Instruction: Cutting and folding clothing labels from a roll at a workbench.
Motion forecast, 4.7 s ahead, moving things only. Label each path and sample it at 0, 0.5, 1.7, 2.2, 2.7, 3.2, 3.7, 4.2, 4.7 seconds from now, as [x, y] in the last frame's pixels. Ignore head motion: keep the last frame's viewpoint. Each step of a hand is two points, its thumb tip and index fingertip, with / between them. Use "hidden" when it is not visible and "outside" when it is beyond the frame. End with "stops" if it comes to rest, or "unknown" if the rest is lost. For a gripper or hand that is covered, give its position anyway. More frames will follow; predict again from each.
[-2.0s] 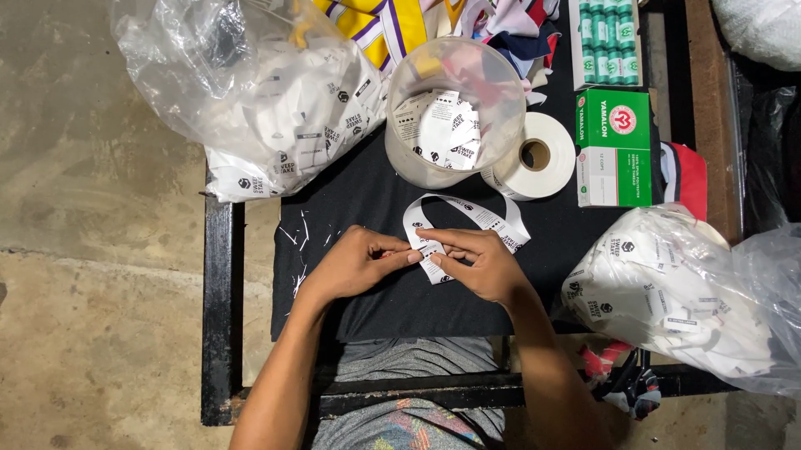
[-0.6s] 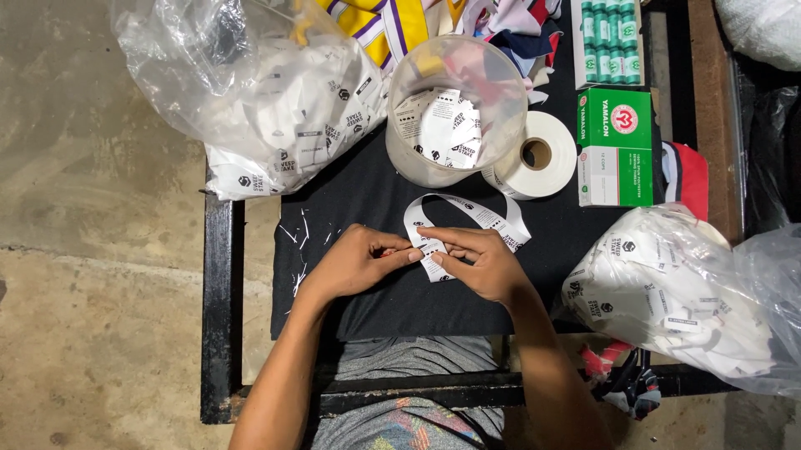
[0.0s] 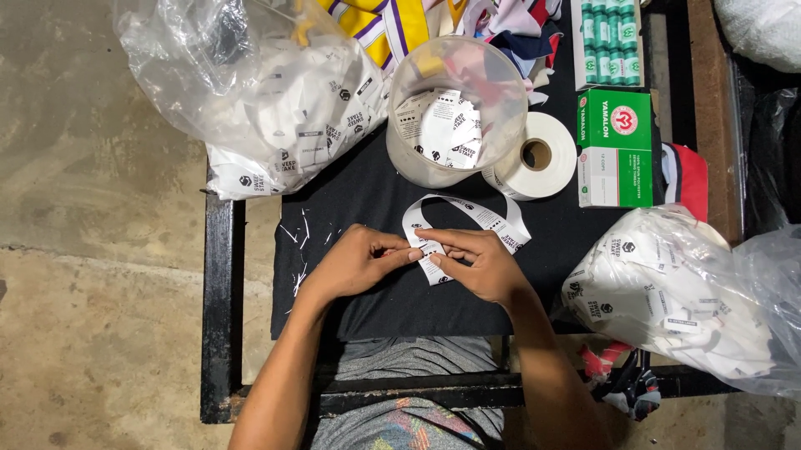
left hand: [414, 258]/[418, 261] [416, 259]/[417, 262] [414, 259]/[414, 263] [415, 260]/[406, 271] [418, 261]/[401, 274] stops

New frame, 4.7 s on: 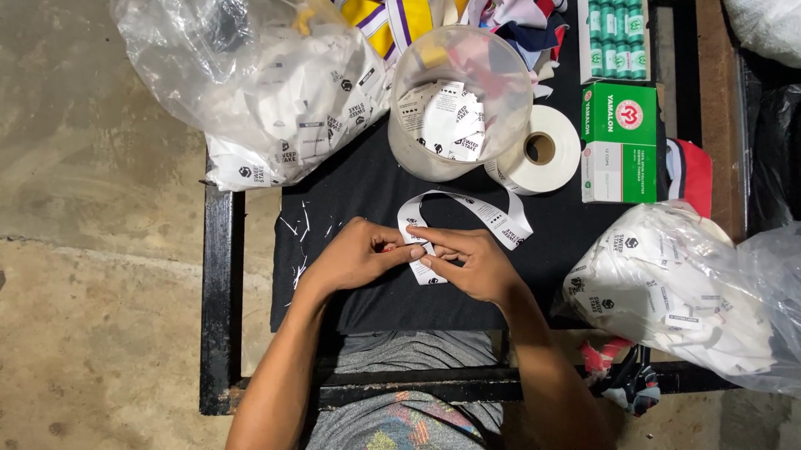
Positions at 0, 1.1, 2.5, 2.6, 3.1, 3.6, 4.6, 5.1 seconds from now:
red and green thread snips: [393, 246] [394, 246] [394, 245] [396, 245] [394, 245] [382, 240] [371, 229] [376, 235]
white printed label strip: [466, 200] [468, 201] [469, 199] [472, 201] [467, 200] [466, 200] [482, 191] [482, 191]
single white clothing label: hidden hidden hidden hidden hidden [427, 264] [425, 238] [439, 229]
left hand: [418, 255]/[397, 268] [419, 255]/[388, 269] [415, 256]/[398, 267] [417, 257]/[398, 270] [416, 255]/[393, 270] [417, 244]/[403, 256] [417, 225]/[390, 232] [407, 211]/[420, 230]
right hand: [428, 260]/[410, 229] [428, 260]/[411, 229] [429, 260]/[413, 225] [429, 260]/[412, 225] [427, 261]/[412, 226] [431, 259]/[418, 220] [434, 244]/[443, 187] [448, 229]/[458, 195]

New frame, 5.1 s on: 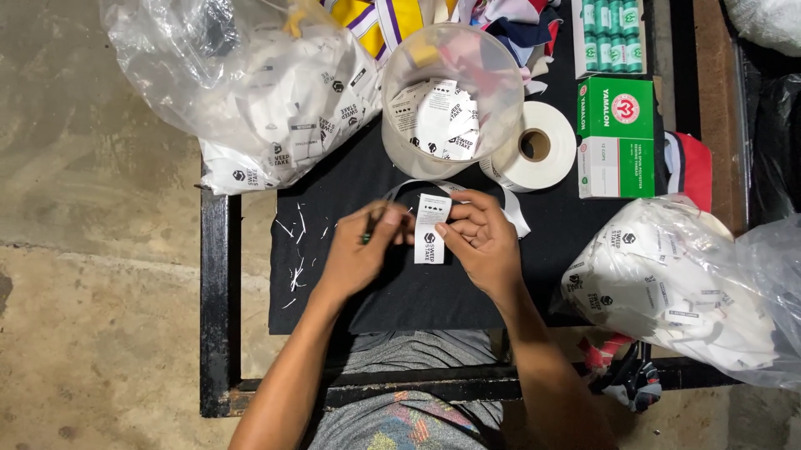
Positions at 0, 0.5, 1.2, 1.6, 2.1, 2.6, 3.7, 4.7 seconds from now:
red and green thread snips: [368, 236] [381, 232] [398, 247] [407, 256] [407, 256] [407, 256] [407, 256] [417, 255]
white printed label strip: [461, 189] [461, 189] [461, 189] [456, 192] [459, 213] [461, 210] [423, 204] [465, 230]
single white clothing label: [432, 229] [428, 227] [487, 199] [515, 177] [422, 118] [437, 119] stops
left hand: [399, 211]/[412, 230] [418, 236]/[414, 233] [439, 265]/[437, 245] [383, 203]/[383, 196] [374, 200]/[370, 191] [375, 199]/[379, 197] [385, 222]/[379, 229] [408, 265]/[409, 236]
right hand: [442, 229]/[451, 194] [436, 226]/[437, 221] [496, 203]/[498, 199] [531, 176]/[530, 176] [413, 113]/[404, 116] [423, 102]/[407, 85] [425, 248]/[436, 187] [452, 231]/[443, 205]

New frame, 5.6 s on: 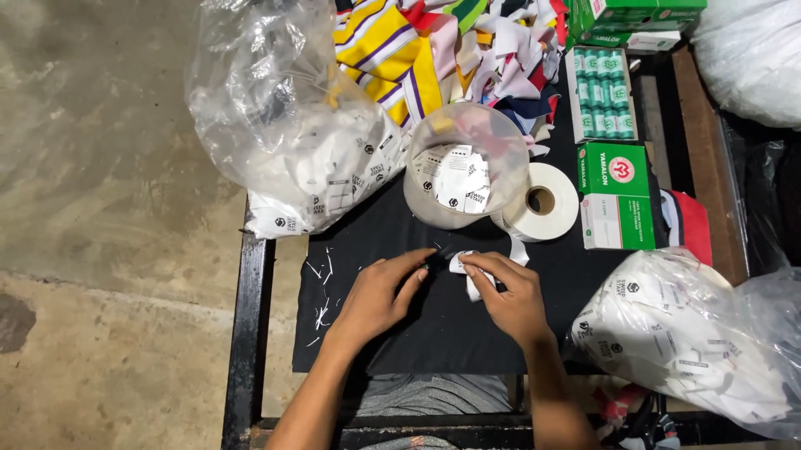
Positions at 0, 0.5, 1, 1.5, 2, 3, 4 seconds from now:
white printed label strip: [471, 269] [468, 266] [483, 281] [461, 275] stops
left hand: [426, 272]/[436, 255] [421, 268]/[436, 253] [417, 263]/[435, 254] [423, 264]/[440, 254] [427, 273]/[433, 257] [434, 279]/[441, 268] [435, 286]/[442, 275]
right hand: [467, 266]/[455, 259] [478, 268]/[463, 261] [492, 279]/[482, 270] [462, 272]/[452, 258] [459, 274]/[458, 249] [460, 274]/[457, 252] [457, 282]/[454, 261]

